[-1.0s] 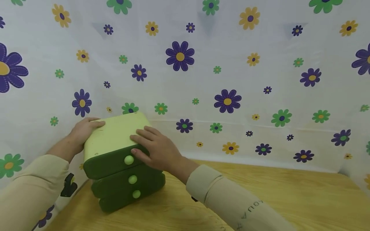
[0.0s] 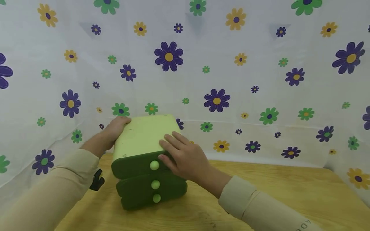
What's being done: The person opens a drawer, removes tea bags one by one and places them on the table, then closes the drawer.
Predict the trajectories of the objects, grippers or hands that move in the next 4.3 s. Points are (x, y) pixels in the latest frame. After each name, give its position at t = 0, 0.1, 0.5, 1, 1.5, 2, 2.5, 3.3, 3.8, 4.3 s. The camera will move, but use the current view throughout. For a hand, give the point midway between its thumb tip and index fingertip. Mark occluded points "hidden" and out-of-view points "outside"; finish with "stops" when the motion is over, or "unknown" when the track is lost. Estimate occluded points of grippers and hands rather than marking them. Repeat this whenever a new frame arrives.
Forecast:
green three-drawer cabinet: (149, 158) (155, 159) (181, 159) (213, 160) (233, 160) (231, 159) (224, 151) stops
dark green drawer with round knob: (148, 164) (154, 164) (181, 164) (214, 166) (235, 167) (232, 165) (224, 154) (224, 154) (226, 152) (227, 154)
left hand: (129, 120) (134, 119) (156, 119) (186, 119) (205, 119) (203, 119) (198, 125) (199, 129) (199, 131) (201, 131)
right hand: (156, 147) (162, 147) (186, 148) (219, 151) (239, 161) (235, 160) (226, 152) (225, 151) (219, 153) (220, 151)

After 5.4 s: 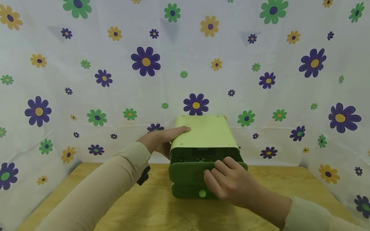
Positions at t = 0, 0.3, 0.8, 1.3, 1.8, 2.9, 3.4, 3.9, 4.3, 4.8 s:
dark green drawer with round knob: (206, 165) (207, 168) (208, 174) (209, 180) (208, 184) stops
teal and black tea bag: hidden hidden (192, 181) (192, 181) (192, 181) (192, 181) (189, 196) (187, 194) (185, 193) (195, 173)
teal and black tea bag: hidden hidden (222, 180) (222, 180) (222, 180) (222, 180) (220, 200) (219, 196) (218, 194) (223, 181)
beige floral tea bag: hidden (204, 156) (204, 156) (204, 156) (204, 156) (204, 156) (204, 156) (201, 167) (198, 175) (203, 193)
right hand: (201, 170) (201, 176) (202, 189) (201, 207) (204, 219) (199, 182) (196, 185) (194, 179) (192, 176) (202, 157)

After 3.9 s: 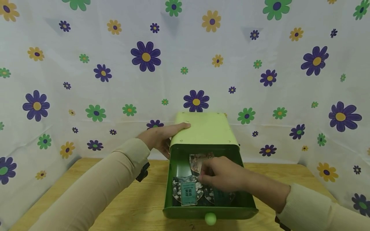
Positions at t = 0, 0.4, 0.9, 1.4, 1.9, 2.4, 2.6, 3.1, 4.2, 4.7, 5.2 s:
teal and black tea bag: (188, 192) (186, 192) (196, 172) (235, 118) (260, 123) (215, 148) (224, 134) (250, 122) (259, 179) (258, 183) (256, 178)
teal and black tea bag: (220, 194) (219, 192) (224, 179) (252, 141) (276, 144) (232, 172) (228, 192) stops
beige floral tea bag: (202, 165) (198, 173) (203, 191) stops
right hand: (193, 176) (192, 173) (202, 155) (241, 117) (262, 121) (221, 140) (231, 132) (254, 124) (257, 169) (247, 178) (243, 190)

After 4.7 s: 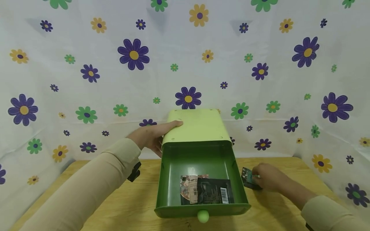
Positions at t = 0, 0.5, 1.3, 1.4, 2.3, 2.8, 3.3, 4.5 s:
teal and black tea bag: (251, 178) (250, 174) (246, 162) stops
teal and black tea bag: (216, 191) (216, 191) (216, 191) (216, 191) (216, 191) (211, 192) (211, 196) (230, 172)
right hand: (242, 174) (238, 185) (236, 171) (235, 171) (223, 149) (194, 184) (195, 192) (222, 165)

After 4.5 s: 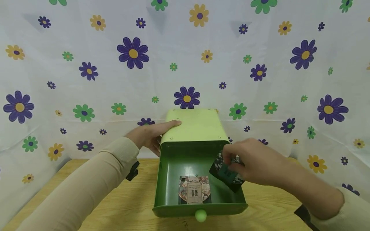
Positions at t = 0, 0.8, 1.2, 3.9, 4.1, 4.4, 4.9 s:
teal and black tea bag: (228, 172) (242, 135) (263, 138) (262, 162) (261, 161) (261, 162) (259, 159)
right hand: (221, 164) (246, 131) (259, 131) (250, 169) (249, 167) (254, 160) (238, 139)

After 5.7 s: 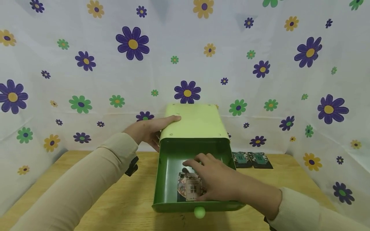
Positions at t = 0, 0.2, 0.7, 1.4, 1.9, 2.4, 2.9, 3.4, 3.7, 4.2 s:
beige floral tea bag: (193, 187) (193, 187) (194, 186) (202, 180) (233, 148) (264, 153) (286, 185) (298, 197) stops
right hand: (183, 178) (182, 182) (185, 177) (197, 167) (229, 139) (257, 142) (271, 171) (283, 179) (282, 193) (281, 207)

